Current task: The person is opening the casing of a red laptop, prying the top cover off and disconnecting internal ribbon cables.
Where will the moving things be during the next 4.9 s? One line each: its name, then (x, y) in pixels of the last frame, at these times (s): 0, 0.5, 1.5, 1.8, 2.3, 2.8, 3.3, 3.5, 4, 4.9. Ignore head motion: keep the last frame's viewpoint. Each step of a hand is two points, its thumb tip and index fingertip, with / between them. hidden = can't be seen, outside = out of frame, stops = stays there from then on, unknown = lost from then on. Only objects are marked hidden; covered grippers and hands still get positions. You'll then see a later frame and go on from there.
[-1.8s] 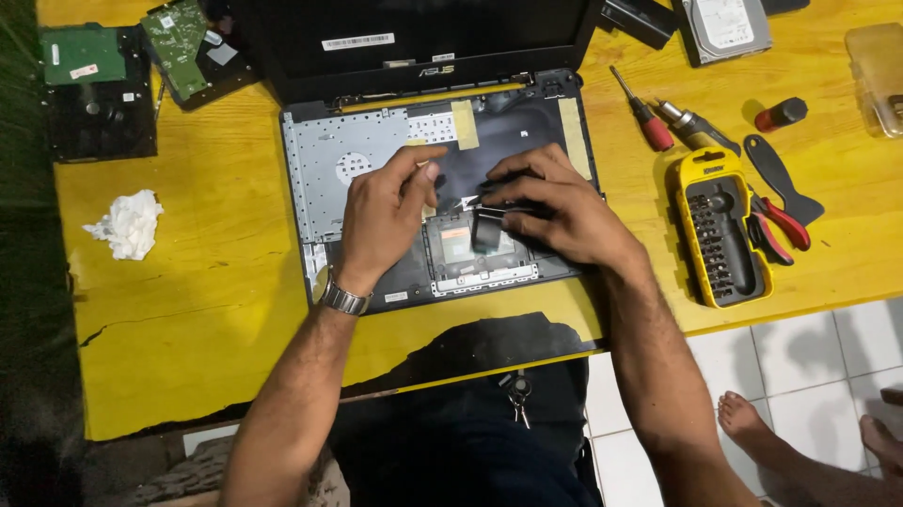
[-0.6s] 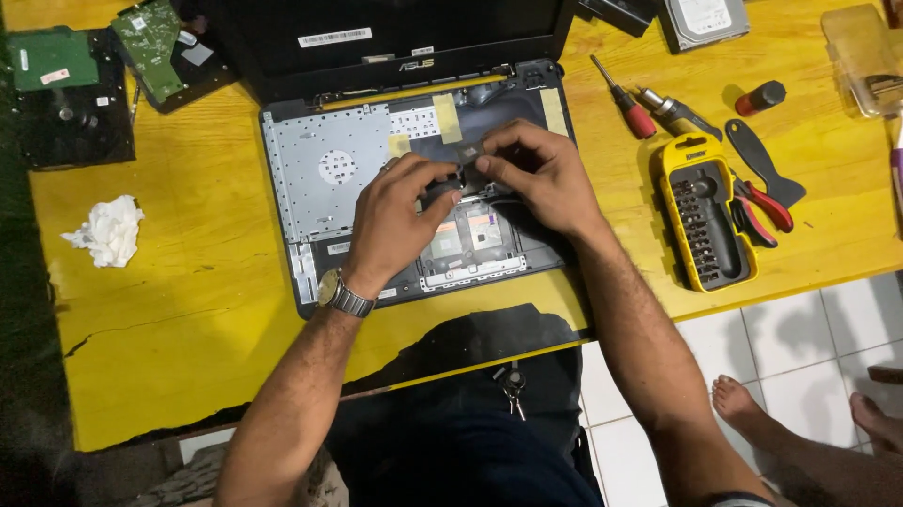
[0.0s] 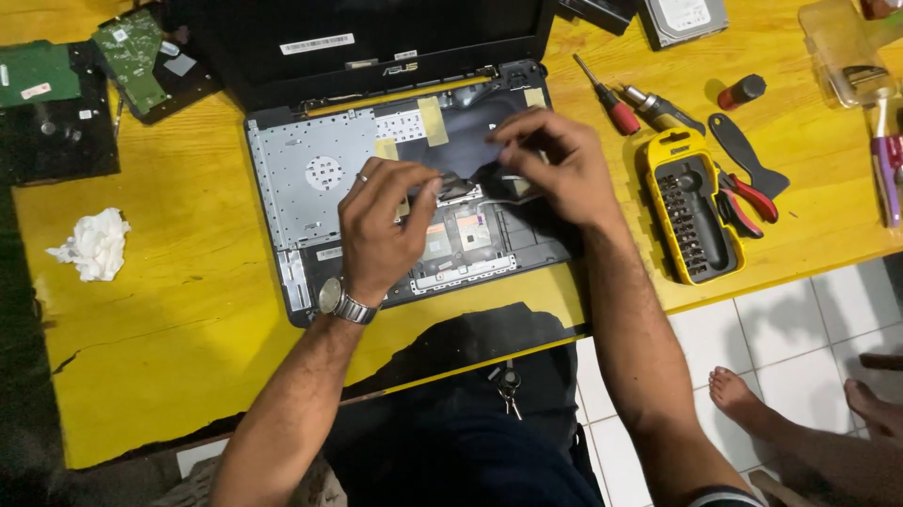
wide black ribbon cable: (451, 184) (452, 177) (467, 190) (474, 227) stops
thin white ribbon cable: (502, 201) (502, 201) (507, 199) (503, 185) (498, 187) (489, 189) (488, 185) (487, 188) stops
left hand: (435, 179)/(441, 176) (427, 171)/(427, 162) (466, 211)/(469, 214) (472, 222)/(470, 225) (477, 198)/(484, 186) (472, 199)/(481, 192) (473, 196)/(479, 186) (478, 198)/(482, 188) (475, 198)/(477, 192) (471, 196)/(476, 191)
right hand: (504, 153)/(504, 137) (575, 112)/(577, 104) (519, 185)/(525, 175) (521, 180)/(525, 168) (508, 198)/(506, 177) (494, 198)/(493, 185) (495, 194)/(497, 191) (495, 197)/(497, 191) (490, 203)/(490, 195) (488, 201)/(487, 193)

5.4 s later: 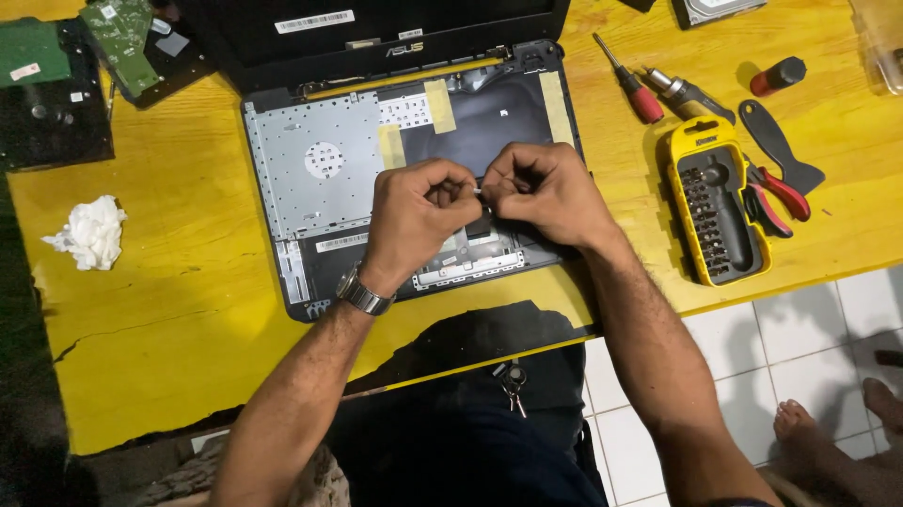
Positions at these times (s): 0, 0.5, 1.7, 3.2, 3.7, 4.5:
left hand: (473, 192)/(476, 193) (461, 179)/(470, 184) (466, 186)/(476, 183) (464, 186)/(470, 185) (467, 189)/(472, 178) (447, 158)/(448, 165)
right hand: (486, 204)/(488, 195) (495, 193)/(498, 186) (491, 194)/(494, 187) (484, 196)/(485, 189) (490, 187)/(490, 182) (494, 180)/(494, 178)

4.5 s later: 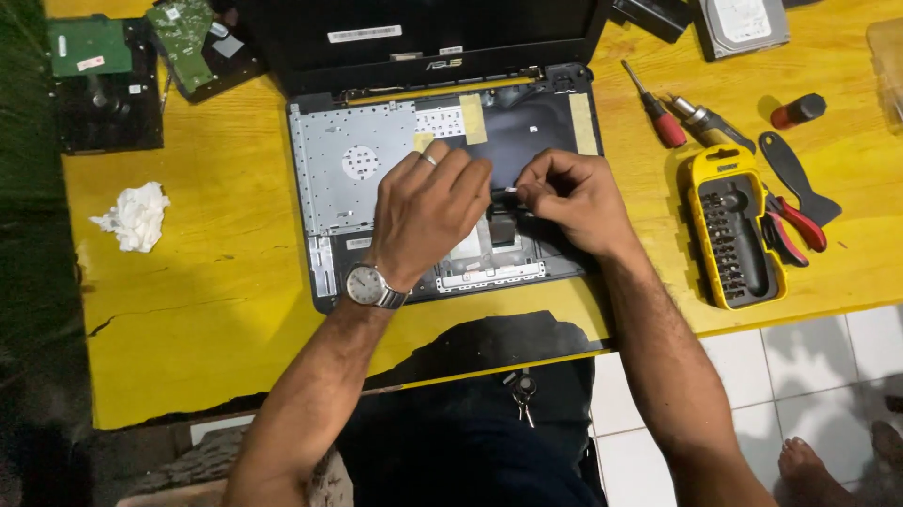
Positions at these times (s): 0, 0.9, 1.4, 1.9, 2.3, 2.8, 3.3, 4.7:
thin white ribbon cable: (509, 190) (506, 194) (507, 197) (506, 195) (507, 196) (507, 196) (504, 193) (534, 156)
left hand: (482, 169)/(481, 176) (493, 191)/(490, 200) (491, 191)/(491, 201) (491, 189)/(488, 203) (496, 190)/(492, 194) (498, 188)/(490, 199) (491, 186)/(491, 196) (458, 180)/(476, 169)
right hand: (521, 193)/(522, 191) (513, 202)/(517, 196) (510, 205)/(513, 197) (512, 203)/(513, 194) (510, 202)/(515, 194) (509, 202)/(514, 194) (508, 202)/(513, 195) (546, 148)/(536, 145)

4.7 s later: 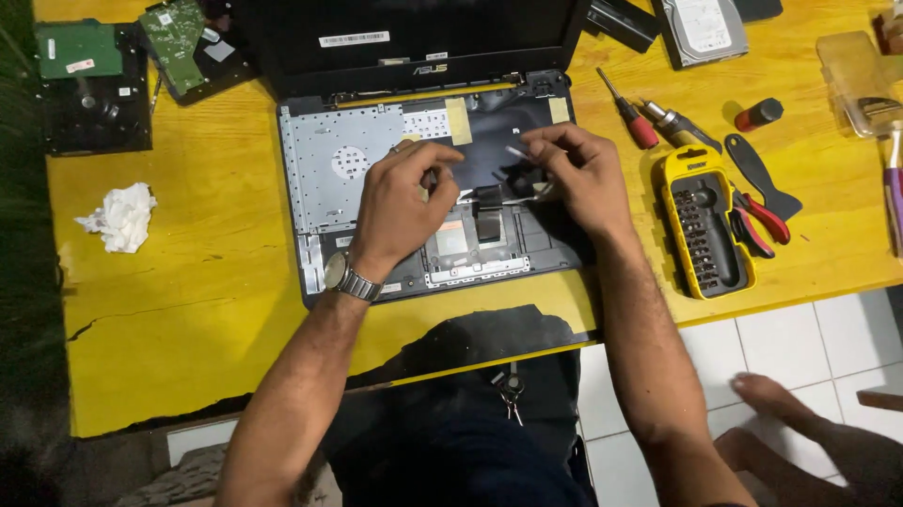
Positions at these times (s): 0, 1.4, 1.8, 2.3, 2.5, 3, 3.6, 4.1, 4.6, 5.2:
black laptop keyboard top cover: (436, 194) (436, 194) (436, 194) (436, 194) (436, 194) (436, 194) (436, 194) (436, 194) (435, 190) (435, 174)
wide black ribbon cable: (488, 220) (486, 183) (490, 168) (484, 155) (484, 154) (482, 151) (474, 145) (507, 172) stops
thin white ribbon cable: (518, 154) (552, 188) stops
left hand: (446, 174)/(463, 165) (478, 180)/(480, 188) (486, 192)/(489, 197) (475, 180)/(483, 191) (471, 180)/(482, 188) (475, 180)/(483, 192) (483, 179)/(481, 187) (440, 167)/(454, 172) (319, 141)/(281, 127) (311, 119)/(258, 80)
right hand: (529, 144)/(520, 142) (490, 186)/(495, 198) (499, 163)/(495, 193) (490, 169)/(487, 186) (489, 178)/(489, 186) (492, 178)/(489, 189) (490, 182)/(482, 191) (549, 155)/(531, 162) (568, 140)/(580, 137) (582, 124)/(589, 121)

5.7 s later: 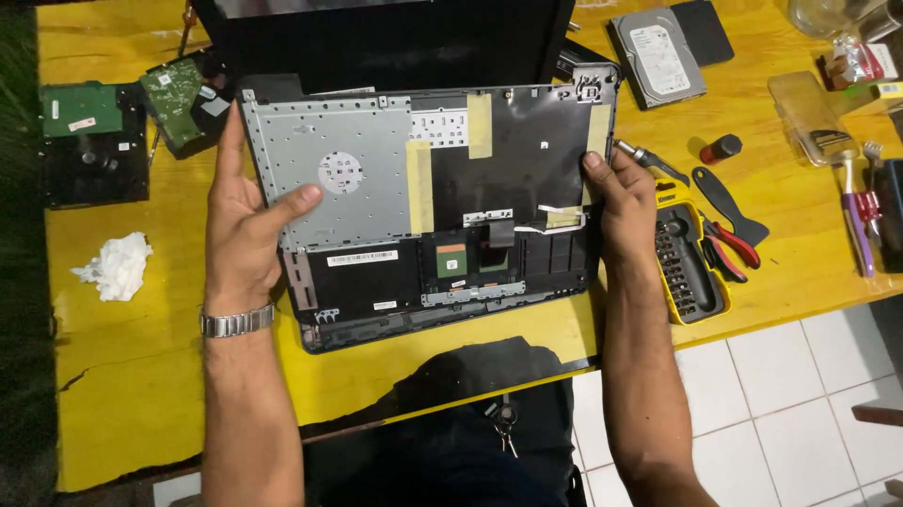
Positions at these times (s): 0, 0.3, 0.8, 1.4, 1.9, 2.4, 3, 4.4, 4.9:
black laptop keyboard top cover: (432, 201) (429, 200) (429, 202) (430, 201) (437, 187) (440, 184) (441, 182) (461, 179) (453, 185)
left hand: (325, 183)/(232, 97) (326, 184)/(232, 96) (323, 183)/(234, 103) (423, 217)/(292, 115) (449, 241)/(373, 130) (456, 227)/(406, 149) (454, 241)/(397, 149) (294, 169)/(287, 143) (291, 168)/(293, 166)
right hand: (586, 147)/(577, 151) (583, 149)/(573, 143) (582, 155)/(573, 141) (578, 156)/(571, 150) (580, 153)/(575, 152) (582, 152)/(581, 159) (583, 149)/(580, 159) (604, 143)/(596, 144) (595, 146)/(585, 143)

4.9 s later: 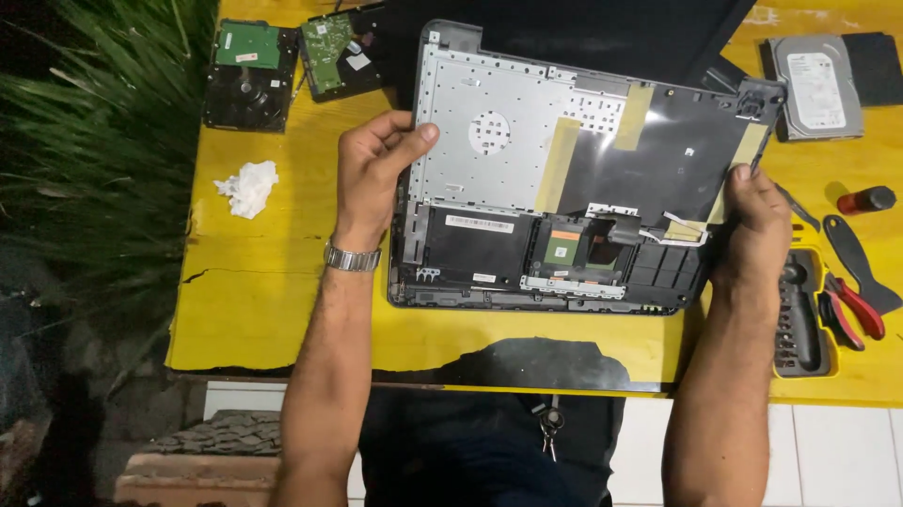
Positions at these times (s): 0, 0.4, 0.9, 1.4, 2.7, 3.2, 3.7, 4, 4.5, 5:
black laptop keyboard top cover: (581, 177) (573, 179) (526, 161) (583, 202) (897, 68) (871, 74) (842, 83) (840, 87) (846, 95) (846, 95)
left hand: (432, 130)/(431, 129) (431, 129)/(428, 134) (395, 121)/(393, 127) (389, 129)/(421, 135) (516, 204)/(518, 213) (513, 195)/(516, 207) (513, 197)/(518, 206) (516, 198)/(520, 207) (502, 176)/(495, 185) (419, 136)/(424, 123)
right hand: (732, 169)/(721, 164) (733, 171)/(721, 156) (698, 216)/(696, 183) (764, 303)/(756, 277) outside outside outside outside outside (658, 209)/(672, 208)

